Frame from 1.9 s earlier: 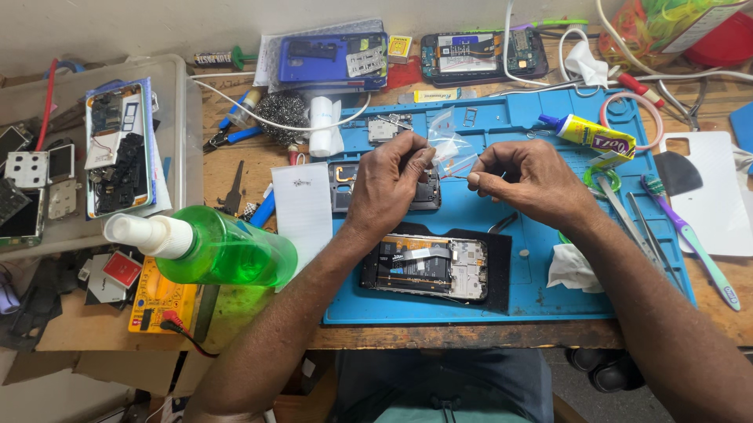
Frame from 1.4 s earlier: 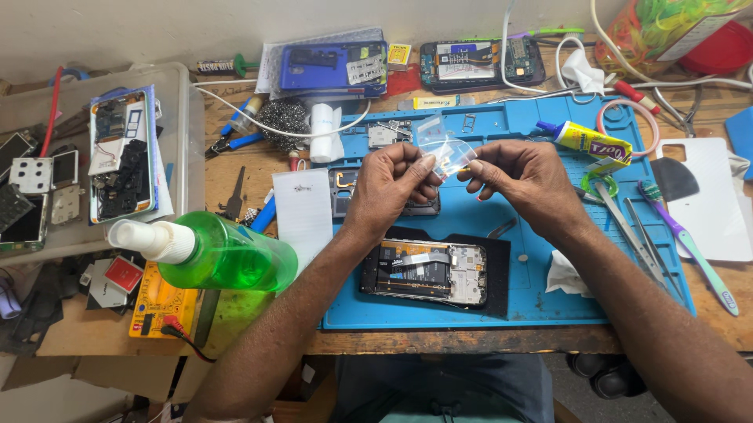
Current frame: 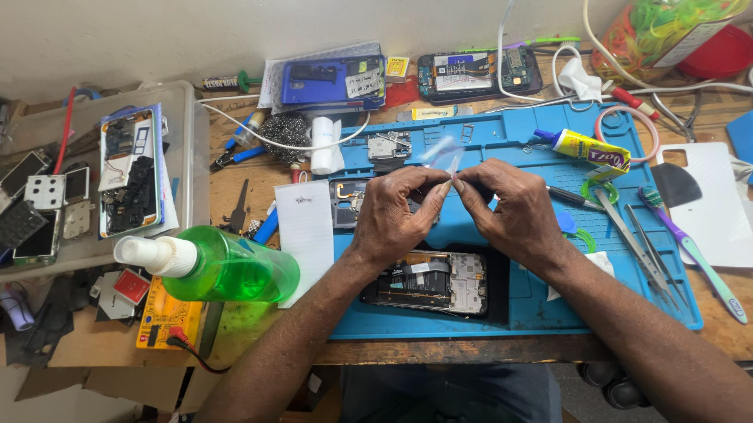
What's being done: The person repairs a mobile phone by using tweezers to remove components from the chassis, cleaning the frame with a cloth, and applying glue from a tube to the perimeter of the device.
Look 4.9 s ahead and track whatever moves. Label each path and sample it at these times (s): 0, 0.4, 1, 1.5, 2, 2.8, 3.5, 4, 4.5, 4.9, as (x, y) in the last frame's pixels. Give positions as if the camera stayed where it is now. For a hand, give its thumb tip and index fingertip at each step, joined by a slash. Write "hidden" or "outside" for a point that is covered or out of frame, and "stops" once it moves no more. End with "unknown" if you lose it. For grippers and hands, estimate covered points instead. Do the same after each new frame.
small clear plastic bag: (441, 156) (442, 162) (438, 166) (434, 177) (443, 170) (384, 159) (354, 194) stops
small white flex cable: hidden hidden hidden hidden (455, 178) (430, 186) (442, 183) stops
left hand: (445, 189)/(448, 180) (439, 185)/(446, 184) (439, 194)/(442, 195) (437, 196)/(433, 205) (428, 172)/(412, 156) (385, 145)/(372, 137) (433, 181)/(437, 198) (437, 180)/(436, 189) (438, 185)/(434, 198) (432, 184)/(430, 196)
right hand: (457, 187)/(457, 180) (456, 190)/(460, 183) (456, 195)/(461, 188) (456, 184)/(457, 172) (467, 171)/(461, 167) (447, 195)/(436, 168) (455, 190)/(453, 169) (459, 175)/(455, 161) (472, 167)/(460, 158) (465, 177)/(456, 183)

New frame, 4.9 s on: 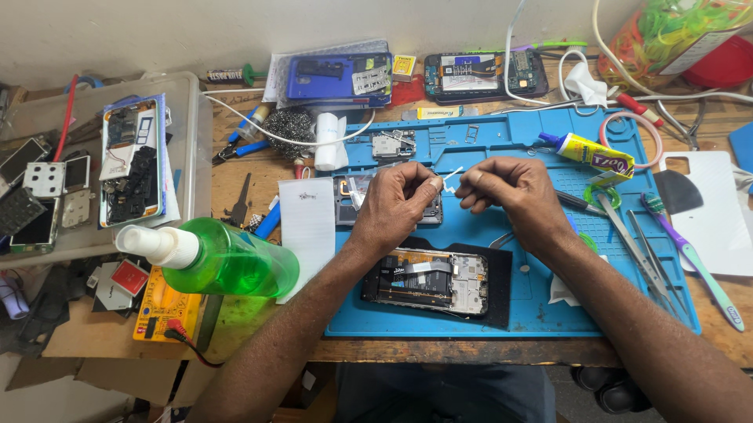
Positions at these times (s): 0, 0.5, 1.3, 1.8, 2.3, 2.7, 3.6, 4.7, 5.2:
small white flex cable: (451, 179) (450, 186) (445, 174) (438, 173) (438, 166) (444, 173) (432, 172) stops
thin metal blade: (501, 240) (501, 240) (491, 238) (491, 207) (464, 153) (452, 175) (456, 170) stops
left hand: (439, 182)/(436, 194) (448, 191)/(443, 196) (442, 176)/(443, 191) (445, 184)/(443, 191) (437, 176)/(443, 184) (446, 181)/(449, 189) stops
right hand: (472, 176)/(463, 182) (464, 201)/(465, 206) (531, 246)/(500, 229) (510, 219)/(489, 188) (473, 166)/(465, 153) (460, 185)/(462, 185) (469, 187)/(466, 174) (466, 184)/(460, 171) (468, 184)/(461, 171)

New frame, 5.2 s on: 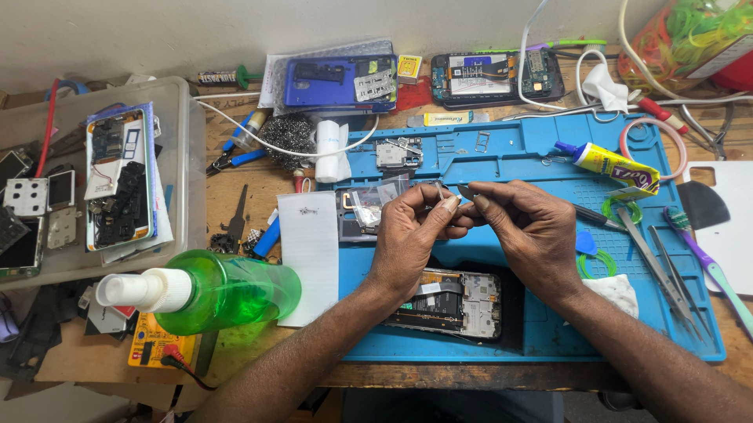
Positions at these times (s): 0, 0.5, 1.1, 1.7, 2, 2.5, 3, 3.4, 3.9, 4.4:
thin metal blade: (467, 192) (466, 193) (462, 198) (463, 202) (465, 202) (485, 220) (467, 201) (461, 202) stops
left hand: (450, 202)/(459, 206) (450, 202)/(459, 204) (446, 199)/(459, 203) (441, 196)/(460, 193) (444, 198)/(461, 189) (455, 206)/(462, 188) (449, 203)/(459, 187) (447, 200)/(455, 185) (447, 202)/(458, 186) (443, 200)/(450, 191)
right hand: (480, 204)/(472, 189) (478, 205)/(471, 191) (474, 206)/(471, 194) (468, 211)/(468, 198) (468, 208)/(468, 195) (469, 212)/(475, 205) (466, 212)/(471, 199) (463, 218)/(465, 210) (459, 221)/(468, 212) (462, 216)/(478, 199)

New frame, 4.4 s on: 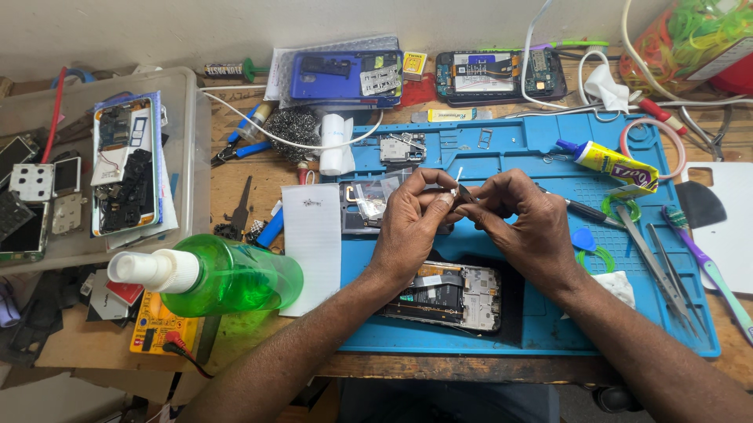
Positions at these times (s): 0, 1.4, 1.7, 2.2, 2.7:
small white flex cable: (456, 182) (466, 197) (467, 200) (470, 198) (471, 216)
left hand: (447, 195)/(454, 186) (452, 196)/(460, 192) (455, 197)/(462, 195) (456, 196)/(460, 193) (465, 217)/(472, 207)
right hand: (465, 211)/(482, 195) (481, 213)/(474, 196) (480, 211)/(484, 199) (491, 200)/(486, 191) (482, 210)/(472, 213)

